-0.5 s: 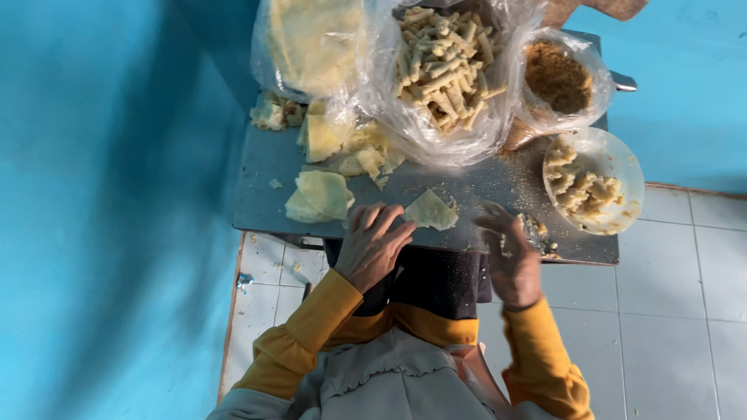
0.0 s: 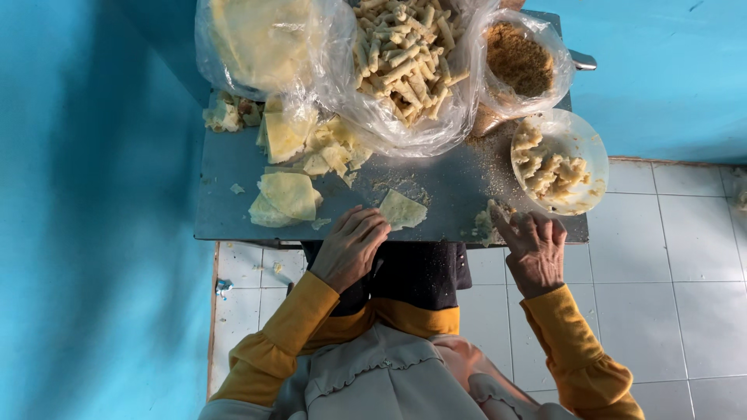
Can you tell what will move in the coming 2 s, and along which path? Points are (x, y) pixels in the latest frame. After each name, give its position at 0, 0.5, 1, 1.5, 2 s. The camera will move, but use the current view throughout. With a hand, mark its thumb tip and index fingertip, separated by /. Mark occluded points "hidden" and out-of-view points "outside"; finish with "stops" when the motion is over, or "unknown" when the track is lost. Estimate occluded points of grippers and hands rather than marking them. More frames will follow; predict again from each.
left hand: (384, 239)/(388, 226) (379, 243)/(388, 226) (380, 242)/(388, 224) (378, 241)/(387, 225) (375, 225)/(371, 216)
right hand: (523, 243)/(497, 215) (447, 215)/(421, 203) (429, 205)/(410, 190) (521, 68)/(510, 50) (513, 49)/(526, 12)

